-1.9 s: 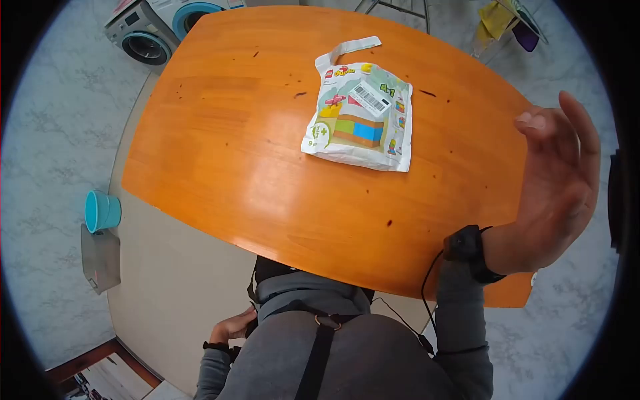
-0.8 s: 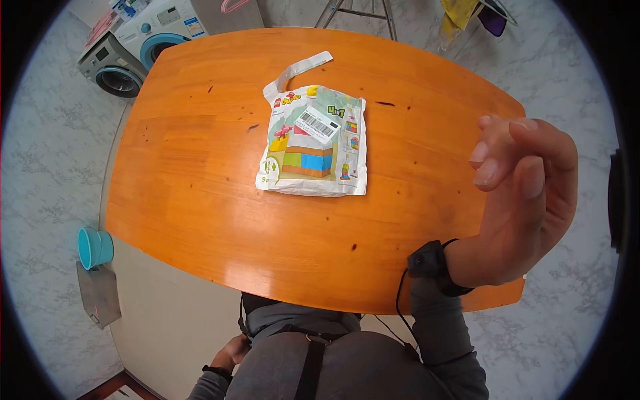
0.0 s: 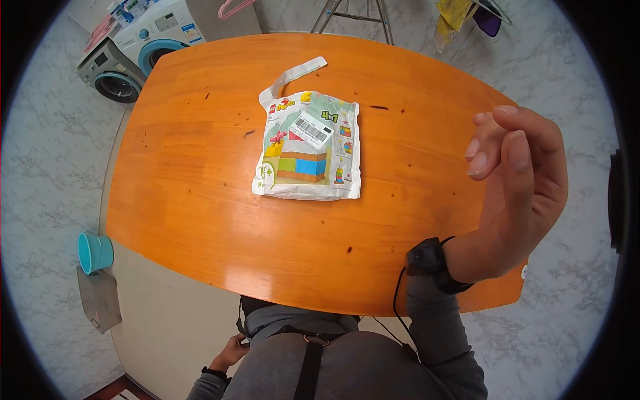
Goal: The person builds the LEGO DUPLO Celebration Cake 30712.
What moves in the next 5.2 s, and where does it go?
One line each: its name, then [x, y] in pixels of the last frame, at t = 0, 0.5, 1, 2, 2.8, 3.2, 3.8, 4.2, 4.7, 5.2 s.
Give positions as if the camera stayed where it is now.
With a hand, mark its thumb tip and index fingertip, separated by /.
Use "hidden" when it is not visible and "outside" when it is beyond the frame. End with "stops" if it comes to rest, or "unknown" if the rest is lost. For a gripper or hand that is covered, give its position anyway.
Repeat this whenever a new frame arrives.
white LEGO DUPLO bag: [309, 147] [309, 147] [309, 147] [323, 151] [315, 159] [311, 162] [284, 150] [238, 116] [189, 149] [187, 150]
instruction leaflet: hidden hidden hidden hidden [298, 108] [298, 108] [298, 108] [305, 100] [309, 95] [301, 110]
left hand: [254, 348]/[255, 333] [255, 334]/[243, 323] [216, 228]/[224, 211] [265, 136]/[279, 131] [234, 132]/[264, 145] [226, 138]/[256, 147] [163, 113]/[198, 123] [144, 110]/[173, 101] [154, 157]/[158, 152] [301, 116]/[276, 83]
right hand: [520, 137]/[494, 100] [465, 121]/[449, 100] [380, 144]/[381, 134] [363, 165]/[353, 153] [359, 181]/[366, 144] [365, 181]/[368, 146] [373, 190]/[348, 149] [279, 177]/[293, 96] [321, 113]/[329, 88] [313, 116]/[311, 100]

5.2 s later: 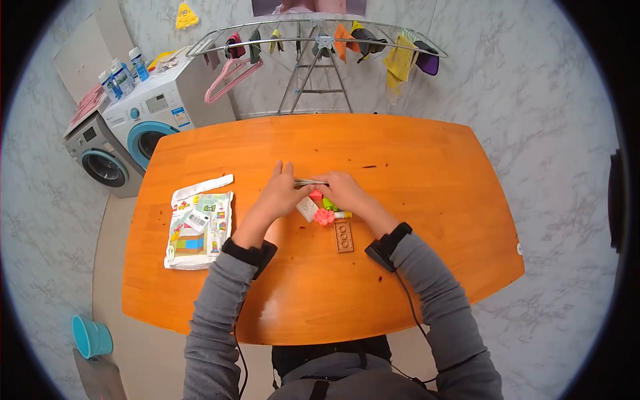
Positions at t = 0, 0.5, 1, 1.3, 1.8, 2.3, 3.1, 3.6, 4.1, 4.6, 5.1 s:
instruction leaflet: [311, 183] [341, 186] [344, 214] [355, 221] [364, 224] [360, 213] [371, 228] [368, 242] [369, 255] [354, 261] [356, 251]
left hand: [313, 187]/[285, 163] [344, 177]/[318, 173] [335, 210]/[332, 201] [342, 230]/[342, 208] [345, 222]/[347, 221] [334, 208]/[336, 205] [342, 274]/[365, 237] [352, 267]/[352, 224] [358, 239]/[355, 236] [355, 243]/[352, 243] [336, 233]/[333, 233]
right hand: [318, 188]/[313, 175] [351, 196]/[344, 183] [353, 218]/[343, 204] [365, 208]/[354, 199] [376, 211]/[379, 191] [377, 214]/[379, 190] [375, 225]/[367, 192] [368, 221]/[358, 207] [369, 223]/[349, 216] [351, 263]/[340, 225] [373, 249]/[352, 214]

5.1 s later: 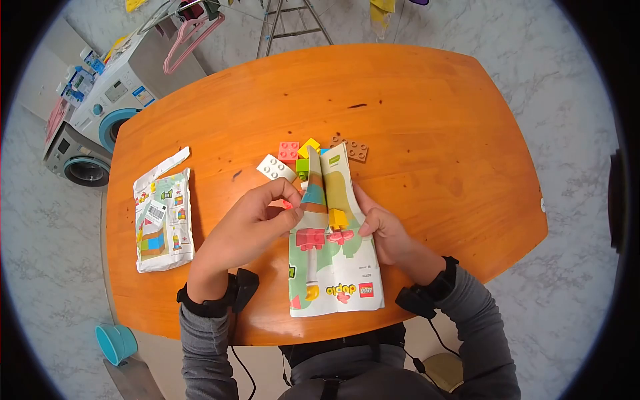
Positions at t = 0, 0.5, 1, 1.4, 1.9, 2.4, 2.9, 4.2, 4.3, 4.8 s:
instruction leaflet: [333, 238] [323, 221] [326, 286] [346, 296] [319, 179] [336, 201] [344, 199] [303, 194] [301, 193] [295, 103]
left hand: [300, 212]/[297, 211] [302, 209]/[281, 155] [323, 272]/[350, 203] [325, 284]/[321, 258] [273, 178]/[262, 177] [320, 208]/[310, 202] [335, 215]/[337, 193] [262, 167]/[266, 140] [258, 162]/[263, 137] [251, 65]/[255, 66]
right hand: [360, 229]/[327, 176] [355, 209]/[324, 200] [330, 255]/[310, 257] [341, 268]/[322, 285] [431, 155]/[342, 149] [364, 188]/[336, 174] [402, 225]/[340, 189] [391, 192]/[340, 163] [379, 196]/[342, 160] [346, 78]/[336, 77]

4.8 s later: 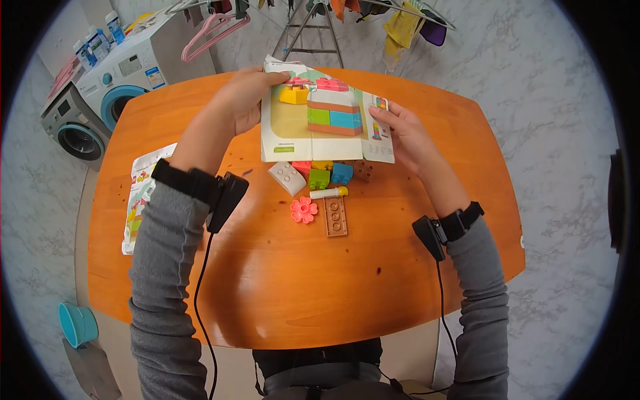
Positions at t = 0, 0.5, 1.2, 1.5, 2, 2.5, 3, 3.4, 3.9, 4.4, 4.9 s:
instruction leaflet: [322, 115] [312, 117] [317, 133] [315, 141] stops
brown 2x4 plate: [335, 216] [335, 216] [335, 216] [335, 216] [335, 216] [335, 216] [358, 241] [359, 242] [359, 242] [353, 238] [341, 238]
brown 2x4 plate: [362, 171] [362, 171] [362, 171] [363, 191] [375, 201] [379, 207] stops
blue brick: [342, 174] [342, 174] [342, 174] [342, 174] [342, 174] [342, 174] [342, 174] [344, 198] [352, 202] stops
left hand: [293, 70]/[292, 72] [300, 98]/[270, 90] [310, 172]/[287, 121] [314, 199]/[307, 157] [333, 305]/[340, 272] [314, 306]/[317, 279] [312, 303]/[317, 279] stops
right hand: [373, 103]/[361, 100] [346, 117]/[354, 105] [347, 157]/[359, 134] [364, 185]/[373, 154] [380, 214]/[381, 190] [383, 220]/[389, 199] [370, 239]/[374, 231] [346, 205]/[357, 190] [365, 204]/[368, 200] [369, 255]/[369, 239] [360, 259]/[356, 247]

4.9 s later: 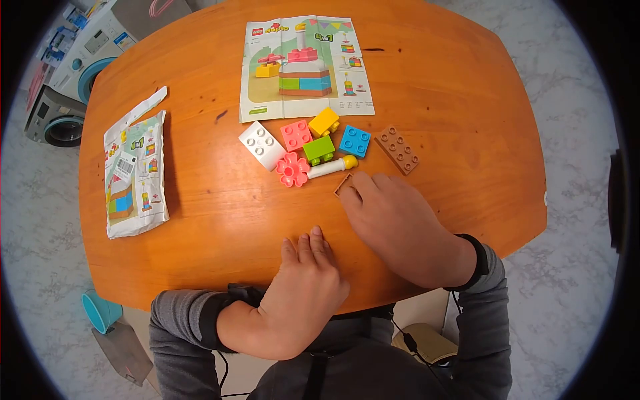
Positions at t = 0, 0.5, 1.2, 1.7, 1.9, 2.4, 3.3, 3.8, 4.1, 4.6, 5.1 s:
brown 2x4 plate: [345, 186] hidden hidden [357, 238] [354, 238] [353, 222] [332, 228] [332, 229] hidden hidden hidden
blue brick: [355, 142] [355, 142] [355, 142] [353, 140] [346, 138] [362, 176] [344, 230] [343, 239] hidden hidden hidden
coral pink square brick: [296, 135] [296, 135] [296, 135] [296, 135] [296, 135] [296, 135] [296, 135] [296, 135] [296, 135] [300, 146] [291, 161]
left hand: [308, 269]/[314, 241] [312, 272]/[316, 253] [330, 320]/[325, 275] [331, 308]/[332, 250] [326, 308]/[334, 257] [325, 290]/[330, 239] [320, 289]/[321, 233] [287, 190]/[309, 125] [285, 173]/[303, 112] [293, 166]/[294, 139] [277, 173]/[273, 150]
right hand: [369, 214]/[363, 200] [366, 234]/[359, 220] [367, 242]/[349, 229] [378, 174]/[369, 155] [383, 167]/[370, 149] [387, 179]/[370, 154] [371, 236]/[365, 227] [372, 232]/[361, 223] [363, 232]/[360, 228] [364, 231]/[360, 225] [362, 228]/[359, 221]

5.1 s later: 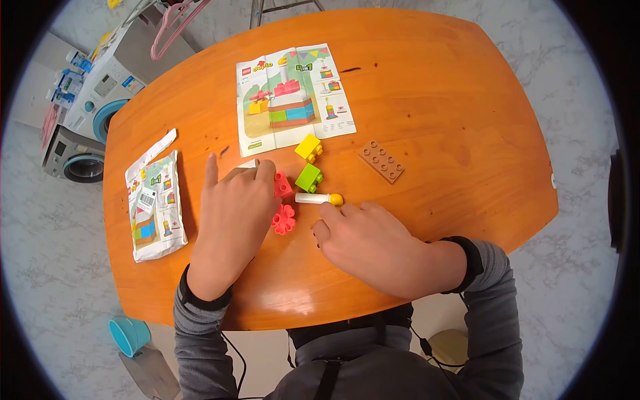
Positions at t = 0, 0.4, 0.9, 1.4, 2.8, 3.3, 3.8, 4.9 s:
lime green brick: [309, 179] [309, 179] [309, 179] [309, 179] [305, 164] [338, 184] [361, 227] [344, 231]
coral pink square brick: [282, 185] [314, 226] [339, 236] [341, 232] hidden hidden [347, 228] [352, 231]
left hand: [270, 196]/[263, 177] [304, 246]/[303, 210] [321, 254]/[325, 228] [319, 250]/[320, 228] [318, 246]/[319, 232] [326, 239]/[325, 224] [328, 247]/[319, 224] [323, 235]/[310, 228]
right hand: [349, 237]/[345, 231] [368, 225]/[371, 207] [375, 215]/[373, 176] [385, 187]/[377, 156] [306, 181]/[311, 146] [337, 157]/[325, 150] [352, 229]/[348, 200] [333, 235]/[342, 216]

